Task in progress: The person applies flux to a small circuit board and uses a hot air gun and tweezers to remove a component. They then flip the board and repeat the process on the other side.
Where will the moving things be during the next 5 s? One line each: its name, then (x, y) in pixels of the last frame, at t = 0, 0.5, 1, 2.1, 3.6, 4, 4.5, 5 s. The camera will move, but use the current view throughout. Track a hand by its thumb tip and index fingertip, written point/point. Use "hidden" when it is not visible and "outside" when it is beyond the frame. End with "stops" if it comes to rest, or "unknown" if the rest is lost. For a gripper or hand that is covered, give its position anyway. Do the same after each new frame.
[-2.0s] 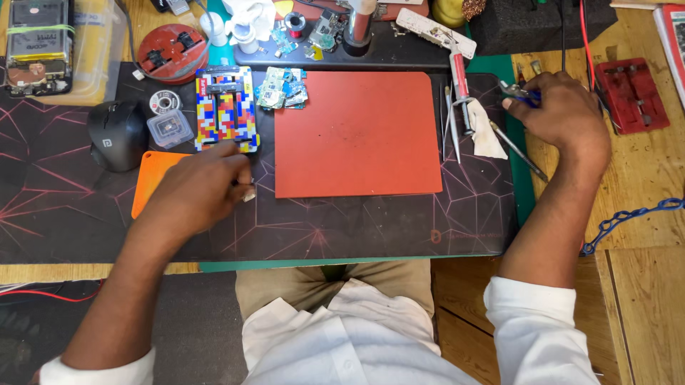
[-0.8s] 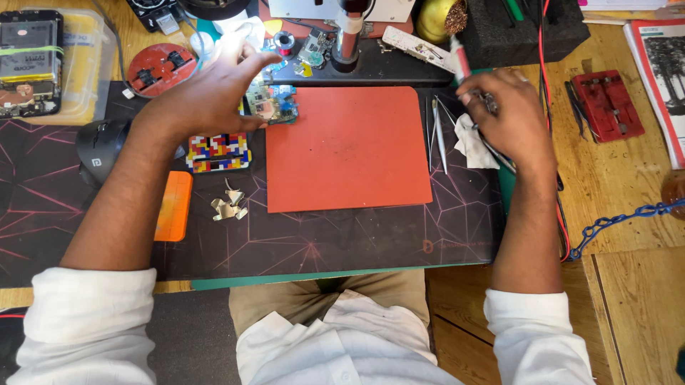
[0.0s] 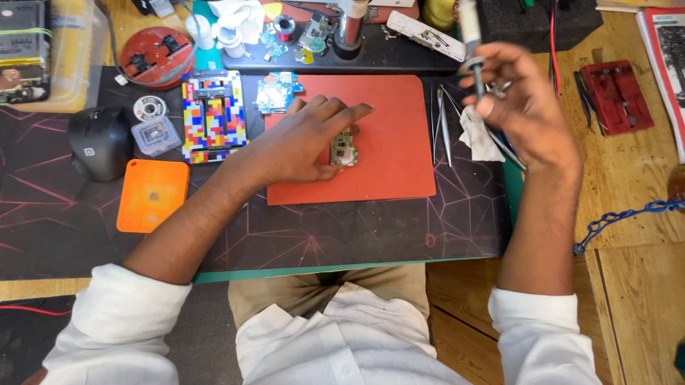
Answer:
flux syringe: (472, 37) (390, 182) (389, 194) (379, 200) (378, 203) (374, 201) (374, 202) (379, 194)
left hand: (337, 173)/(366, 111) (313, 148)/(319, 106) (341, 179)/(353, 119) (345, 179)/(350, 113) stops
right hand: (477, 109)/(483, 56) (416, 263)/(406, 201) (415, 265)/(403, 207) (405, 274)/(392, 214) (404, 276)/(391, 218) (401, 274)/(388, 214) (402, 275)/(388, 216) (402, 267)/(393, 210)

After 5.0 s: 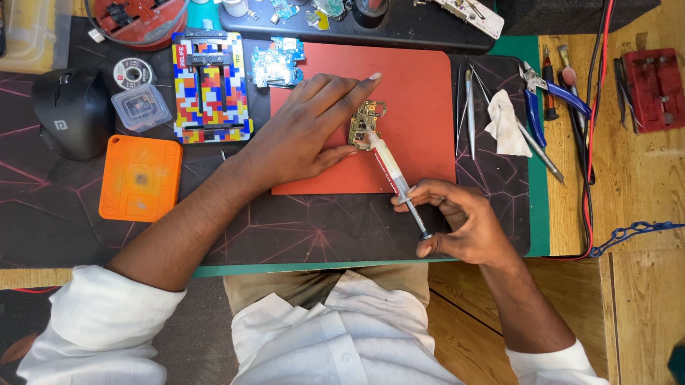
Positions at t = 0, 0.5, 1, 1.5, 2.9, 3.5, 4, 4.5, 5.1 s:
flux syringe: (395, 174) (394, 171) (397, 173) (504, 113) hidden hidden (497, 100) stops
metal tweezers: (460, 121) (460, 121) (460, 121) (460, 121) (483, 130) (485, 114) (455, 103) (411, 102) (387, 103)
black hot air gun: hidden hidden hidden hidden hidden hidden hidden outside (247, 93)
left hand: (353, 158)/(373, 77) (355, 157)/(372, 73) (355, 158)/(367, 70) (352, 139)/(357, 78) unknown
right hand: (413, 256)/(409, 194) (412, 253)/(408, 190) (415, 251)/(412, 189) (488, 186)/(509, 138) (484, 139)/(495, 137) (518, 101)/(508, 100) (437, 113)/(451, 95) (390, 120)/(391, 101) (363, 141)/(370, 109)

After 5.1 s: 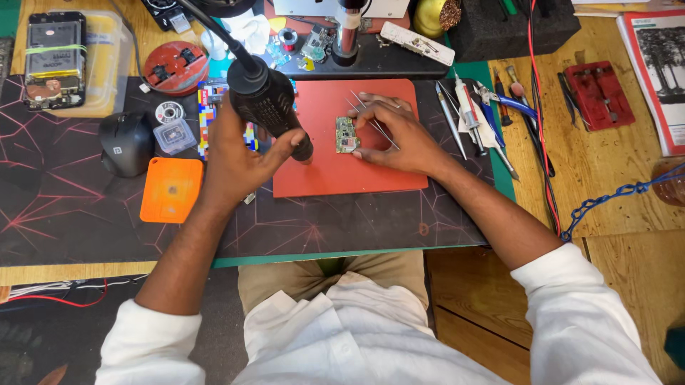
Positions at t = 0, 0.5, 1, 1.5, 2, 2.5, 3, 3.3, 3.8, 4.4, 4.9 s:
metal tweezers: (376, 123) (396, 114) (401, 99) (396, 116) (395, 119) (397, 112) (396, 115) (394, 119) (393, 121) (392, 122) (387, 126)
black hot air gun: (269, 107) (290, 70) (289, 85) (285, 93) (290, 100) (294, 100) (289, 97) (287, 97) stops
left hand: (303, 136)/(272, 87) (323, 105)/(309, 88) (323, 111)/(320, 99) (320, 117)/(312, 100) (325, 125)/(316, 106) (329, 125)/(318, 106) (323, 125)/(310, 104) (323, 124)/(307, 102) stops
right hand: (361, 156)/(362, 129) (377, 133)/(378, 116) (403, 99)/(390, 107) (379, 125)/(376, 116) (373, 136)/(376, 122) (379, 127)/(384, 111) (380, 130)/(383, 116) (375, 135)/(378, 123) (374, 137)/(376, 125) (373, 138)/(375, 126) (368, 141)/(369, 131)

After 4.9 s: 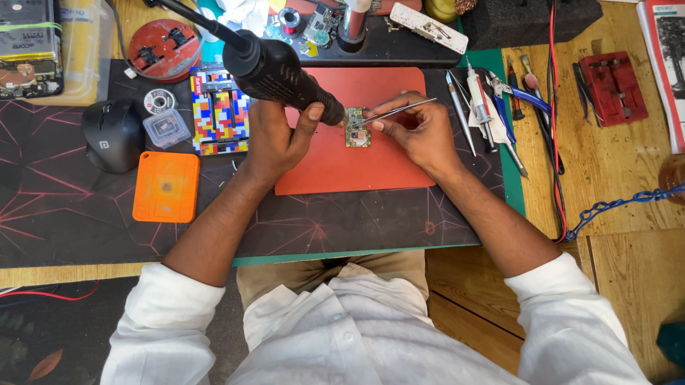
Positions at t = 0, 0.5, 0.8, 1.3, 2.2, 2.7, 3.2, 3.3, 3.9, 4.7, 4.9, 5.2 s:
left hand: (319, 107)/(305, 82) (321, 108)/(306, 83) (320, 107)/(304, 83) (322, 109)/(306, 90) (321, 107)/(304, 94) stops

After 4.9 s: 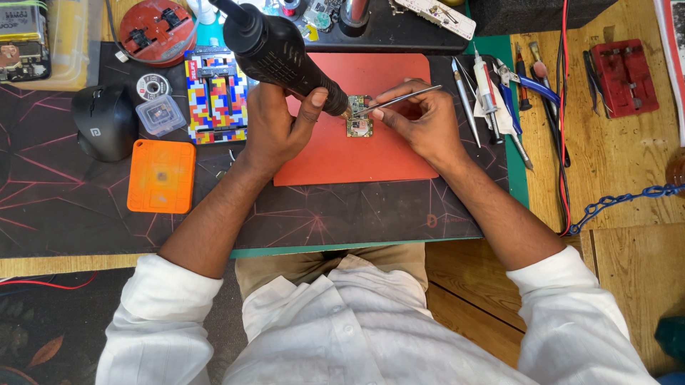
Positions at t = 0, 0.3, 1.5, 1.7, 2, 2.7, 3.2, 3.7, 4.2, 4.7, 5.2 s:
metal tweezers: (398, 99) (398, 100) (399, 100) (399, 100) (399, 101) (398, 100) (398, 101) (398, 102) (398, 102) (411, 91) (409, 93)
right hand: (375, 115)/(377, 102) (375, 115)/(378, 103) (376, 115)/(378, 104) (376, 115)/(378, 103) (376, 115)/(378, 104) (375, 116)/(377, 104) (374, 116)/(376, 104) (375, 117)/(376, 106) (375, 117)/(376, 106) (388, 107)/(395, 92) (386, 109)/(392, 96)

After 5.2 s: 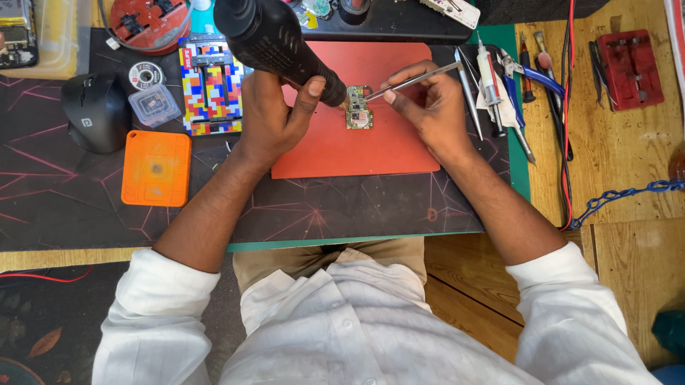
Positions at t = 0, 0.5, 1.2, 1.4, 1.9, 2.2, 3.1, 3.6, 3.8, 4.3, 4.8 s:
metal tweezers: (412, 81) (413, 82) (414, 82) (414, 82) (412, 83) (406, 88) (398, 93) stops
right hand: (389, 98)/(395, 83) (390, 99)/(396, 83) (391, 97)/(397, 83) (392, 96)/(397, 83) (389, 99)/(394, 85) (384, 103)/(387, 89) (375, 109)/(377, 97) stops

